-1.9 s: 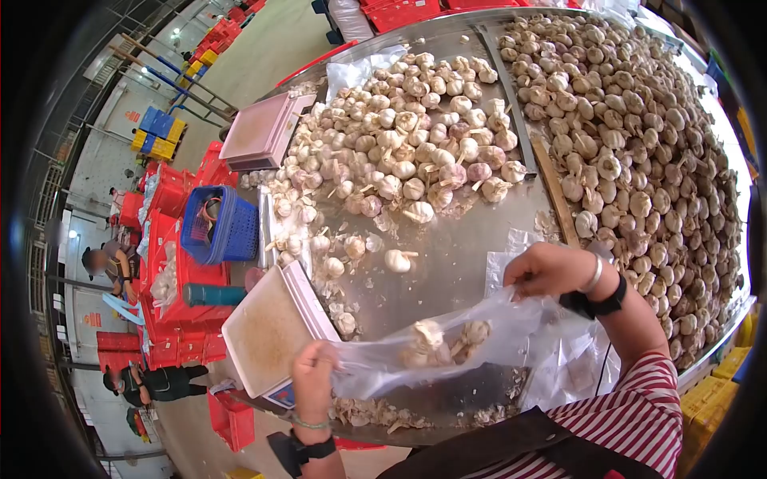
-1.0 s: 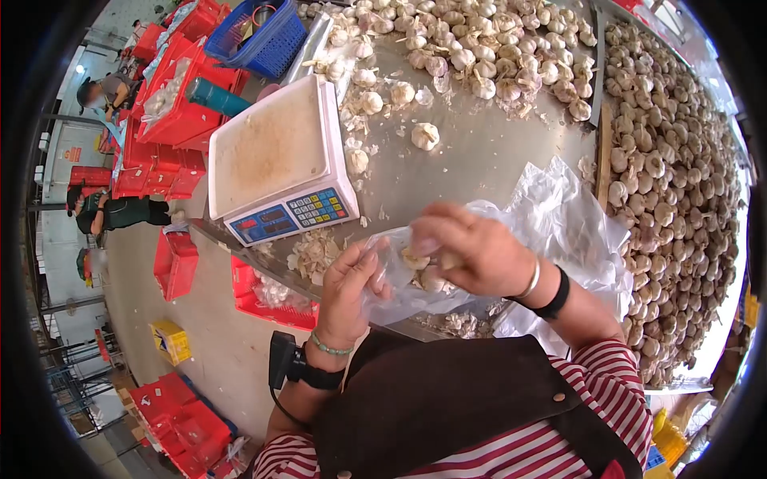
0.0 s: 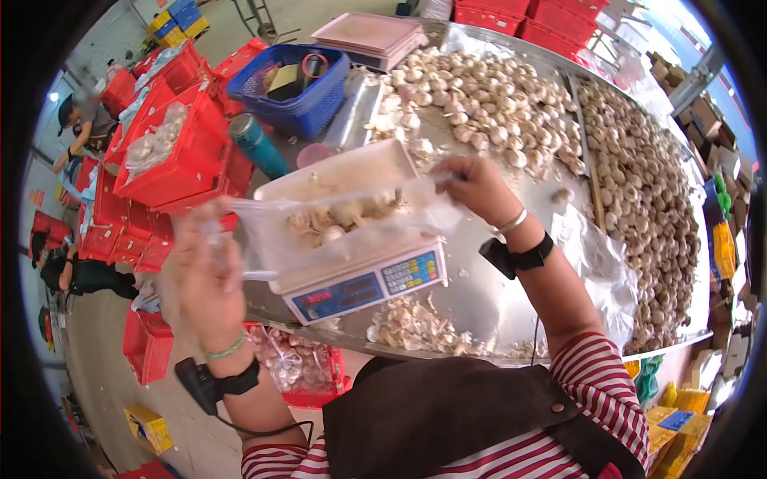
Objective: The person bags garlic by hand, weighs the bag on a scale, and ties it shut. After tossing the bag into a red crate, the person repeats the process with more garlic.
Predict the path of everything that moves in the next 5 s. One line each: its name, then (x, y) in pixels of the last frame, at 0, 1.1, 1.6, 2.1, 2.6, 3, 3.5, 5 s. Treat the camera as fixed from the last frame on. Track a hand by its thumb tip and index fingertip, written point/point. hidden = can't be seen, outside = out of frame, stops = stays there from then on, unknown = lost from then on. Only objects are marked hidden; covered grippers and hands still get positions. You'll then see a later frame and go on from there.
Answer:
clear plastic garlic bag: (342, 223) (290, 204) (295, 202) (292, 238) (317, 226) (377, 265) (546, 332) (557, 295)
garlic bulb: hidden hidden (474, 138) (284, 234) hidden hidden hidden hidden
left hand: (202, 243)/(203, 200) (238, 224)/(232, 204) (243, 227)/(234, 205) (240, 243)/(226, 222) (239, 238)/(226, 218) (211, 230)/(198, 173) (537, 303)/(537, 301) (537, 277)/(540, 274)
right hand: (448, 186)/(435, 174) (433, 236)/(431, 221) (460, 162)/(467, 142) (314, 239)/(280, 210) (422, 208)/(403, 187) (558, 153)/(574, 153) (570, 312)/(571, 243) (555, 324)/(562, 290)

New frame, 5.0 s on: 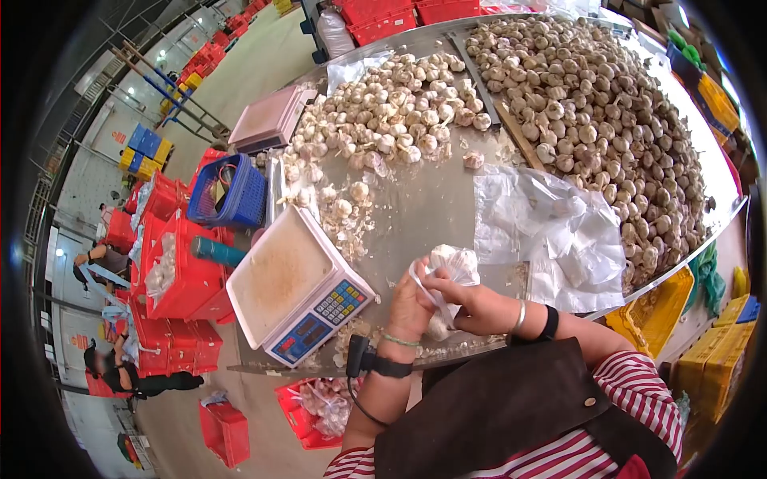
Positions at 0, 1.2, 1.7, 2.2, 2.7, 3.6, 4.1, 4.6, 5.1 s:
clear plastic garlic bag: (448, 278) (285, 412) hidden hidden hidden hidden hidden hidden hidden
clear plastic garlic bag: hidden hidden hidden hidden hidden hidden (546, 204) (564, 236) (677, 254)
heap of white garlic bulbs: (383, 114) (383, 114) (383, 114) (388, 114) (384, 127) (390, 129) (389, 130) (396, 132) (387, 149)
left hand: (415, 269)/(426, 263) (281, 416)/(278, 411) (385, 184)/(377, 173) (337, 128)/(320, 129) (364, 142)/(353, 138) (382, 184)/(369, 176) (410, 197)/(399, 176) (465, 197)/(464, 175) (577, 286)/(587, 257)
right hand: (459, 308)/(437, 273) (457, 233)/(452, 216) (534, 169)/(520, 157) (453, 93)/(449, 78) (408, 131)/(407, 116) (446, 151)/(449, 134) (485, 177)/(494, 167) (541, 252)/(541, 253) (686, 267)/(684, 261)

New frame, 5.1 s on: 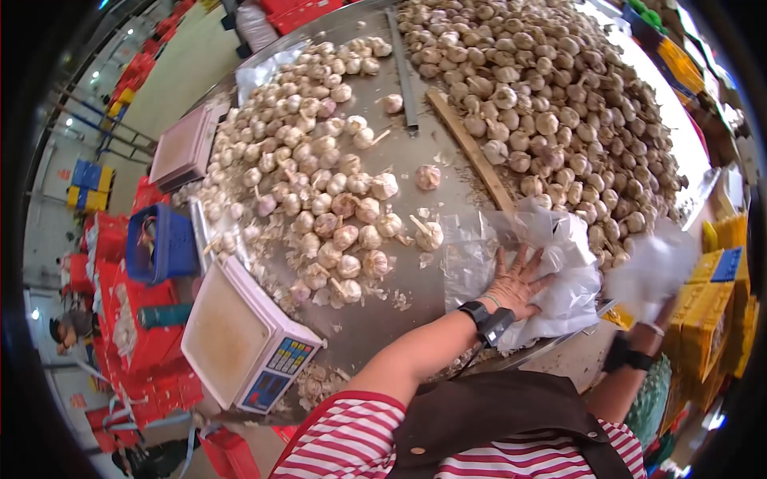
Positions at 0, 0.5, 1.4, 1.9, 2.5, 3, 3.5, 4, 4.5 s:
clear plastic garlic bag: (653, 266) (515, 315) (389, 437) (351, 455) (372, 451) (382, 461) (382, 449) (387, 376) (362, 247)
left hand: (539, 310)/(550, 275) (488, 352)/(506, 319) (370, 412)/(377, 390) (363, 417)/(337, 389) (370, 416)/(347, 389) (362, 410)/(353, 392) (362, 422)/(345, 408) (350, 351)/(353, 350) (312, 248)/(311, 251)
right hand: (663, 282)/(660, 273) (535, 329)/(533, 326) (415, 390)/(411, 387) (364, 424)/(375, 418) (384, 410)/(391, 403) (377, 403)/(393, 403) (428, 384)/(414, 380) (448, 323)/(444, 317) (401, 171)/(406, 172)

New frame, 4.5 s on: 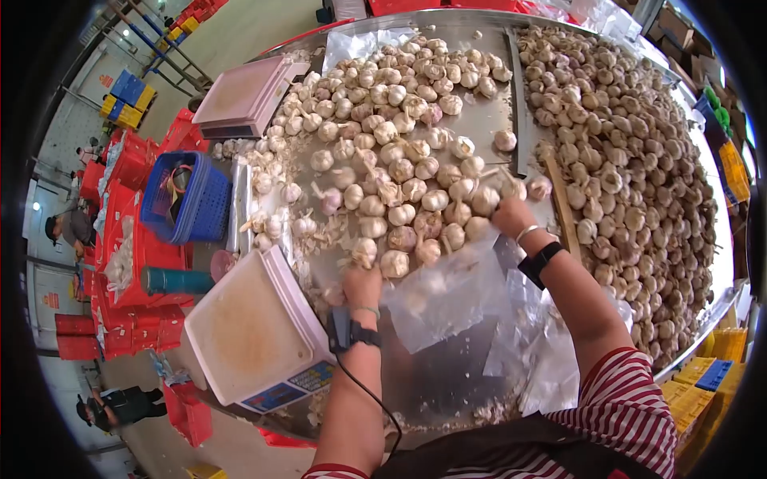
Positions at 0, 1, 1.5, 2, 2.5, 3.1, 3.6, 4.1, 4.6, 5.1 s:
clear plastic garlic bag: (443, 293) (434, 360) (203, 398) (209, 387) (192, 451) (440, 476) (472, 428) (463, 408) (464, 407) outside
left hand: (375, 267)/(370, 268) (333, 366)/(333, 356) (154, 386)/(152, 380) (187, 396)/(182, 390) (144, 454)/(150, 453) (444, 453)/(456, 438) (403, 407)/(409, 422) (412, 422)/(425, 416) (406, 390)/(411, 391) (382, 468)/(379, 457)
right hand: (495, 217)/(497, 219) (525, 307)/(526, 314) (244, 367)/(247, 369) (241, 355)/(242, 349) (238, 434)/(201, 381) (442, 465)/(436, 445) (511, 416)/(492, 388) (533, 381)/(523, 331) (510, 390)/(500, 363) outside

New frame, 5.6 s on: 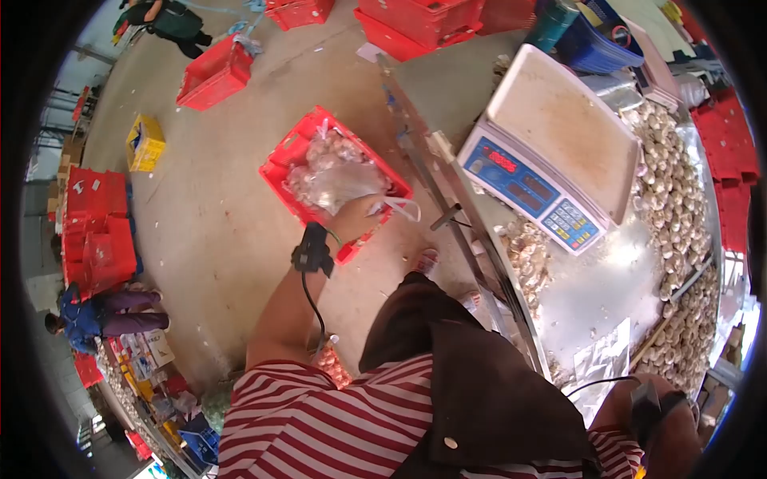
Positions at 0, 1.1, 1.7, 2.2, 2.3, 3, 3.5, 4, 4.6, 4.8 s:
clear plastic garlic bag: hidden hidden (610, 367) outside (599, 471) (655, 357) (627, 330) (674, 293) (660, 251) (653, 257)

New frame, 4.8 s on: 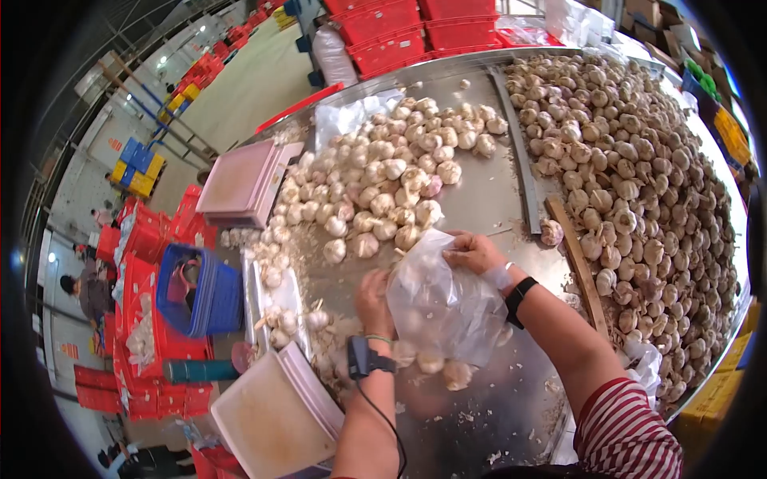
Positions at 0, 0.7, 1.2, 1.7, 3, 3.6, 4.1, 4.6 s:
clear plastic garlic bag: (443, 302) (500, 338) outside outside (484, 456) (449, 316) (437, 270) (495, 442)
heap of white garlic bulbs: (383, 192) (393, 207) stops
left hand: (391, 282)/(385, 274) (370, 409)/(365, 400) outside outside (434, 460)/(431, 456) (383, 287)/(374, 295) (356, 275)/(353, 267) (371, 456)/(372, 442)
right hand: (445, 257)/(446, 259) (561, 336)/(555, 334) outside outside (521, 408)/(529, 401) (490, 239)/(492, 241) (499, 220)/(504, 229) (585, 393)/(577, 403)

